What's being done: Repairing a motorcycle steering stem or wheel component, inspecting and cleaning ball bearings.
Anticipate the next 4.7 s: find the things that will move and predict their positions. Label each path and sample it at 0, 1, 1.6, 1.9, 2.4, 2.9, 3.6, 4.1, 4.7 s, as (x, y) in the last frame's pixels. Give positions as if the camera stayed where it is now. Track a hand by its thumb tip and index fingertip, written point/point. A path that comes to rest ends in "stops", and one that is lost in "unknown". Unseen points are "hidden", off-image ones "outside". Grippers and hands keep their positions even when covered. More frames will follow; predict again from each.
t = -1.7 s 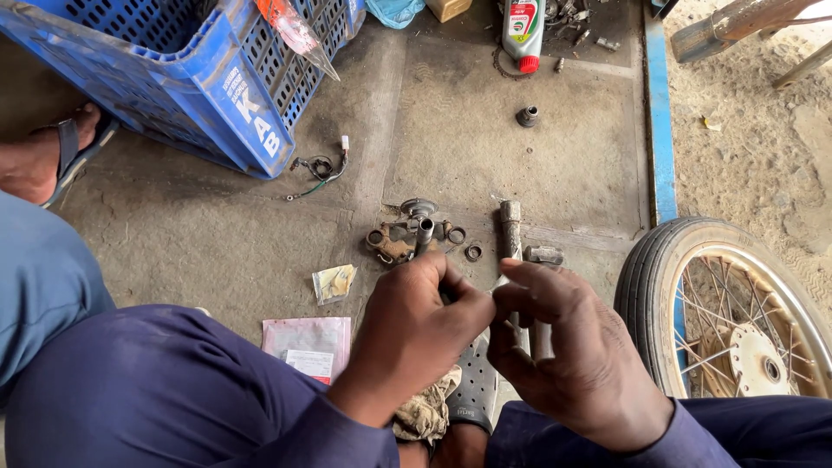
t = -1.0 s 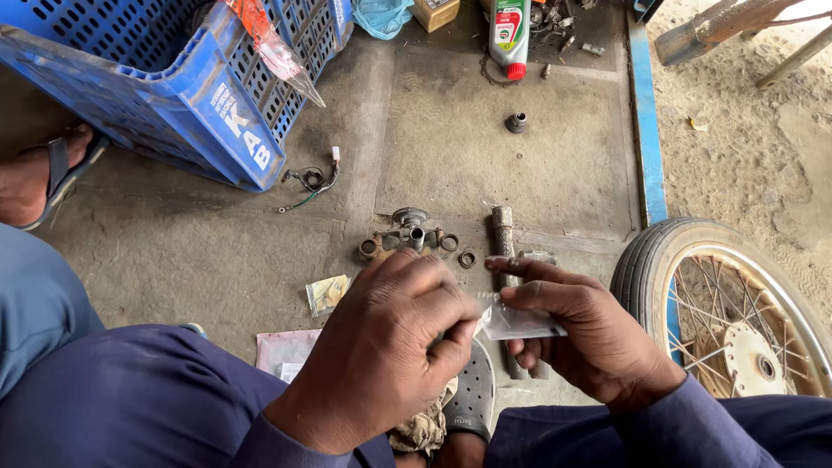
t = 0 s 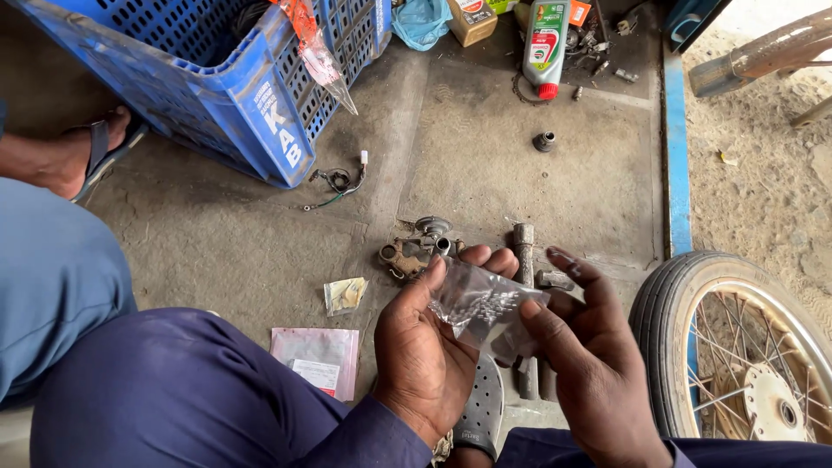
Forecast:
small clear plastic bag: (486, 309) (505, 319) (611, 252) (554, 284) (520, 353) stops
bunch of steel ball bearings: (484, 307) (446, 324) (427, 303) (331, 262) (393, 285) (449, 324) (451, 327) (466, 336) (455, 326)
left hand: (436, 262)/(486, 254) (421, 247)/(492, 259) (394, 230)/(462, 232) (280, 181)/(340, 178) (351, 209)/(425, 187) (423, 244)/(504, 239) (425, 249)/(502, 242) (446, 259)/(523, 256) (430, 249)/(508, 240)
right hand: (535, 311)/(547, 261) (533, 365)/(633, 288) (669, 282)/(701, 232) (590, 278)/(621, 239) (543, 316)/(552, 282) (478, 365)/(471, 325) (486, 359)/(490, 332) (492, 374)/(492, 339) (507, 368)/(484, 334)

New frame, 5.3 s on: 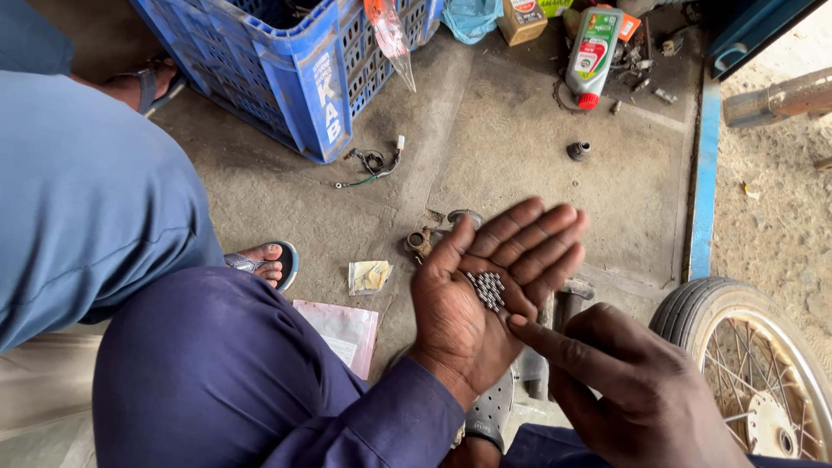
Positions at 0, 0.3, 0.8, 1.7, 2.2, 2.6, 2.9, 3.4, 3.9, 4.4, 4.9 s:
bunch of steel ball bearings: (487, 289) (343, 225) (309, 173) (438, 242) (500, 278) (520, 293) (521, 292) (522, 294) (524, 294) (518, 292) (523, 298)
yellowish grease sachet: (369, 276) hidden hidden (586, 322) (603, 334) (588, 352) (590, 343) (590, 351) (591, 349) (583, 351) (584, 340)
left hand: (459, 212)/(539, 202) (288, 130)/(366, 83) (247, 93)/(316, 45) (408, 165)/(482, 152) (472, 199)/(567, 208) (541, 234)/(576, 215) (482, 196)/(592, 217) (507, 223)/(588, 231) (455, 201)/(595, 233) (469, 199)/(591, 223) (467, 202)/(593, 234)
right hand: (555, 376)/(518, 324) (477, 357)/(474, 317) (376, 279)/(381, 289) (594, 313)/(571, 293) (646, 301)/(591, 295) (602, 332)/(584, 314) (593, 334)/(573, 304) (591, 331)/(573, 303) (595, 329)/(577, 315) (589, 332)/(577, 324) (597, 335)/(581, 308)

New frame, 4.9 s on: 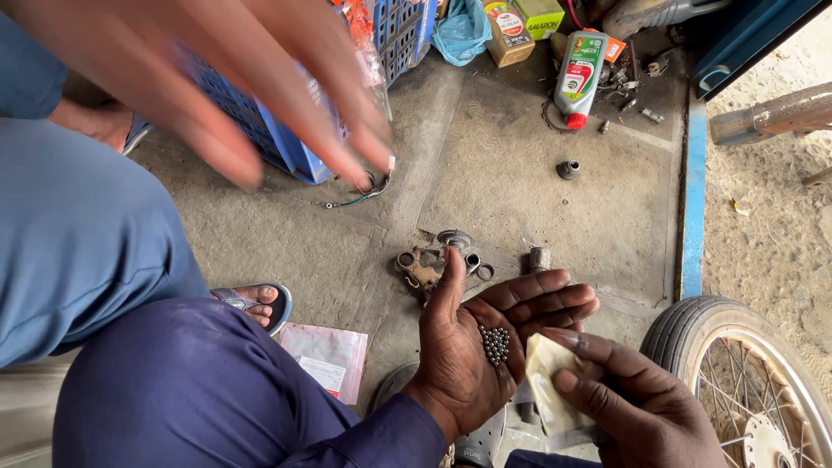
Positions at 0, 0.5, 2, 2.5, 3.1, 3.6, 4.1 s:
yellowish grease sachet: (556, 386) (572, 399) (558, 377) (552, 374) (549, 375) (538, 367) (551, 379)
left hand: (440, 246)/(564, 279) (472, 261)/(553, 273) (458, 257)/(562, 275) (487, 274)/(568, 284) (479, 268)/(572, 286) (480, 270)/(571, 294) (472, 269)/(565, 290)
right hand: (573, 376)/(559, 347) (573, 379)/(563, 360) (555, 374)/(540, 362) (544, 376)/(538, 365) (541, 369)/(535, 359) (542, 364)/(534, 351) (547, 382)/(547, 353)

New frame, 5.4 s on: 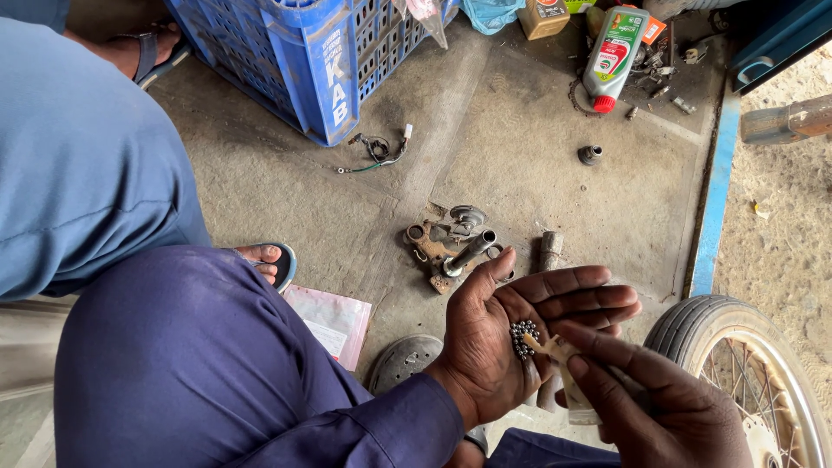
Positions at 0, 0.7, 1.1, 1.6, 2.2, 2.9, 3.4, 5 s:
bunch of steel ball bearings: (524, 338) (527, 340) (526, 340) (521, 332) (504, 319) (495, 310) (439, 240) (473, 286)
yellowish grease sachet: (578, 377) (586, 383) (591, 379) (588, 387) (533, 368) (514, 387) (518, 374) (362, 338)
left hand: (504, 244)/(608, 274) (511, 246)/(613, 279) (511, 244)/(612, 278) (499, 244)/(599, 268) (469, 236)/(572, 245) (456, 229)/(557, 232) (379, 150)/(493, 129) (432, 201)/(542, 206)
right hand: (587, 378)/(583, 347) (569, 359)/(587, 351) (572, 356)/(584, 348) (559, 375)/(577, 347) (525, 378)/(544, 371) (521, 390)/(525, 357) (536, 360)/(519, 326) unknown

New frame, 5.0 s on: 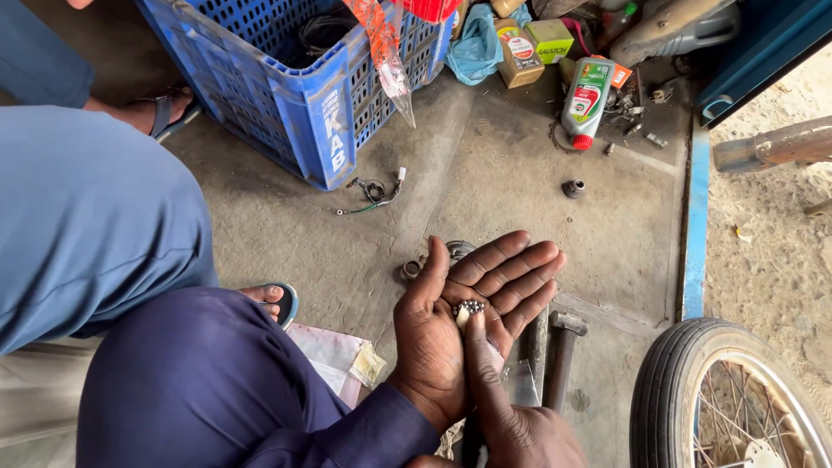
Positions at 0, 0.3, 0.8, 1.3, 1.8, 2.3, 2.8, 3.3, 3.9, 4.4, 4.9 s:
bunch of steel ball bearings: (468, 311) (469, 319) (491, 325) (485, 326) (494, 342) (496, 346) (476, 339) (471, 335) (489, 333) (487, 333) (482, 330)
left hand: (427, 238)/(524, 237) (434, 237)/(527, 238) (448, 242)/(554, 255) (440, 242)/(537, 244) (447, 249)/(565, 272) (444, 250)/(561, 268) (430, 240)/(556, 246) (447, 250)/(544, 248) (456, 249)/(563, 260) (430, 242)/(551, 249) (396, 239)/(546, 235)

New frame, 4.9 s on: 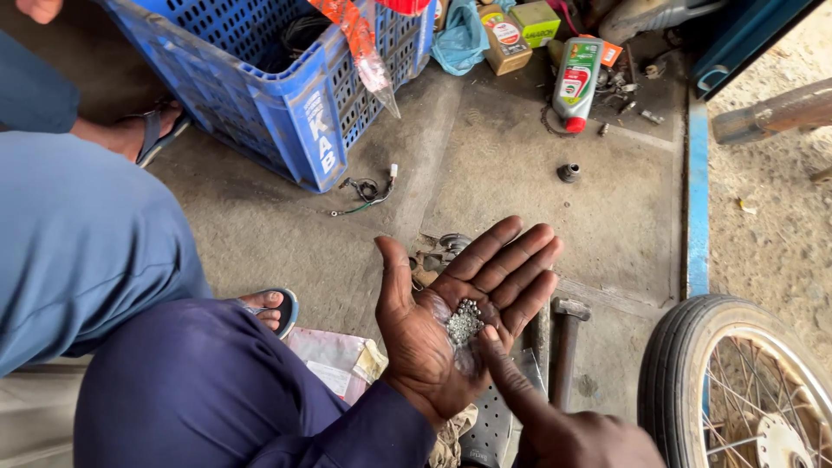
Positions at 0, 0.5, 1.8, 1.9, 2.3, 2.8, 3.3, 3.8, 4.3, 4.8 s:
bunch of steel ball bearings: (464, 322) (484, 328) (463, 316) (457, 316) (473, 321) (471, 326) (459, 329) (416, 251) hidden hidden
left hand: (373, 238)/(523, 223) (404, 238)/(545, 243) (370, 228)/(520, 213) (374, 228)/(524, 215) (397, 235)/(539, 233) (394, 235)/(545, 234) (391, 236)/(537, 235) (357, 160)/(467, 145) (448, 187)/(450, 94) (439, 50)/(445, 53)
right hand: (522, 442)/(497, 356) (496, 445)/(480, 353) (482, 447)/(498, 341) (487, 439)/(497, 341) (497, 425)/(477, 342) (500, 426)/(491, 339) (449, 448)/(476, 328) (584, 354)/(602, 284) (560, 319)/(554, 288) (552, 322)/(549, 295)

